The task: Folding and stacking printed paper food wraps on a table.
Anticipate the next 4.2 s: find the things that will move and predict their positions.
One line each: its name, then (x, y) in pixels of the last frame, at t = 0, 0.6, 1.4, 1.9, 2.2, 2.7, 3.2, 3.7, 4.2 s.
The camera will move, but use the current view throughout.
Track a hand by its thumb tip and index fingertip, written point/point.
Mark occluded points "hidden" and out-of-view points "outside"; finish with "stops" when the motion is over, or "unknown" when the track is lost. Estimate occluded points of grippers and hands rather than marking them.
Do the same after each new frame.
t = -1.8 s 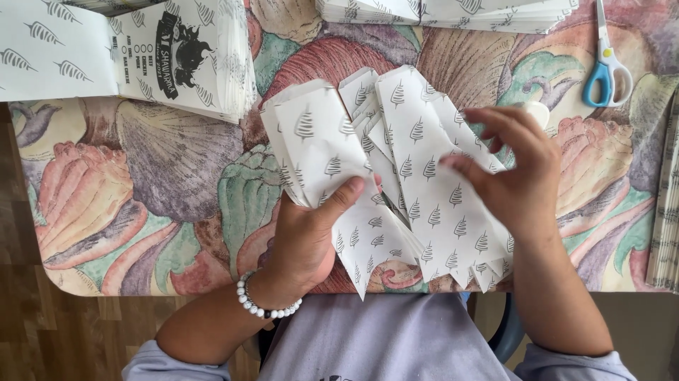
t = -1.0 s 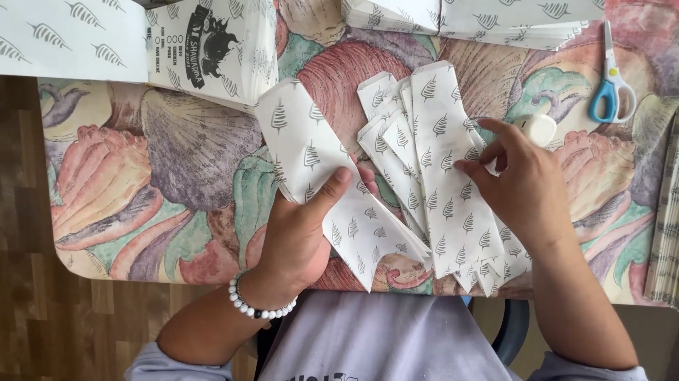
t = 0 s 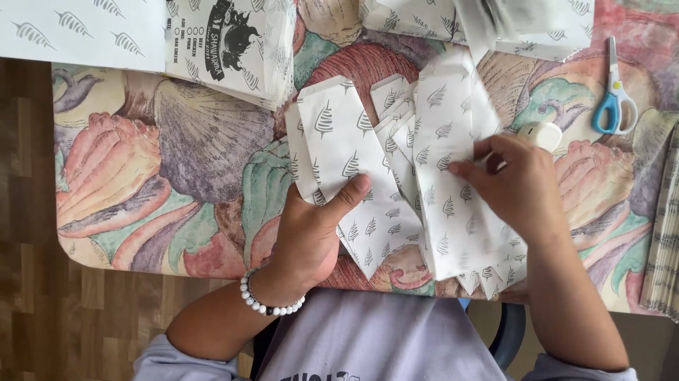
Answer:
stack of folded printed paper wraps: (446, 190) (455, 176) (423, 210) (445, 201) (445, 211) (450, 212) (443, 221) (438, 220) (509, 187)
small bunch of folded printed paper wraps: (348, 175) (343, 194) hidden hidden hidden hidden hidden hidden hidden
left hand: (364, 183)/(347, 143) (325, 175)/(354, 146) (386, 197)/(348, 138) (382, 191)/(384, 168) (390, 212)/(386, 192) (402, 250)/(397, 220) (391, 248)/(386, 217) (397, 239)/(385, 208) (397, 258)/(452, 198)
right hand: (453, 169)/(473, 152) (468, 170)/(483, 163) (427, 203)/(451, 160) (444, 192)/(450, 178) (461, 206)/(454, 188) (465, 205)/(453, 168) (458, 209)/(452, 174) (458, 216)/(463, 175) (521, 202)/(572, 156)

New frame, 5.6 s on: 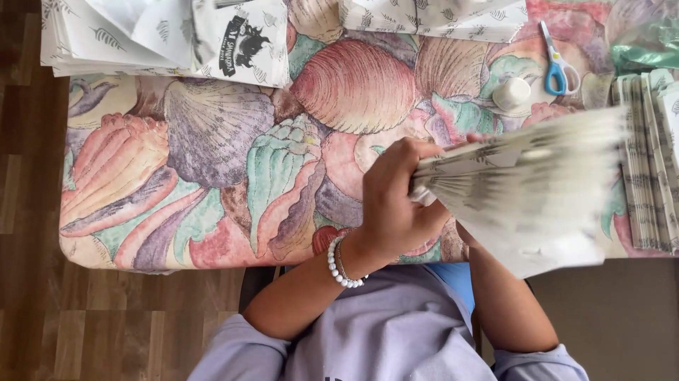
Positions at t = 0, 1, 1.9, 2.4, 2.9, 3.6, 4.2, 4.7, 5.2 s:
stack of folded printed paper wraps: (515, 180) (432, 163) (439, 165) (439, 164) (444, 167) (432, 164) (473, 164) (465, 162) (469, 140)
folded printed paper wrap: hidden hidden hidden hidden hidden hidden outside outside (616, 200)
left hand: (458, 184)/(442, 154) (384, 204)/(404, 126) (384, 195)/(410, 182) (379, 199)/(407, 185) (379, 187)/(379, 187) (422, 190)/(438, 179) (411, 185)/(429, 180) (404, 190)/(428, 184) (444, 197)/(445, 92)
right hand: (583, 266)/(586, 270) (442, 204)/(419, 117) (436, 200)/(427, 194) (483, 206)/(458, 195) (477, 208)/(463, 197) (462, 206)/(459, 179) outside/(678, 173) outside outside/(669, 130)

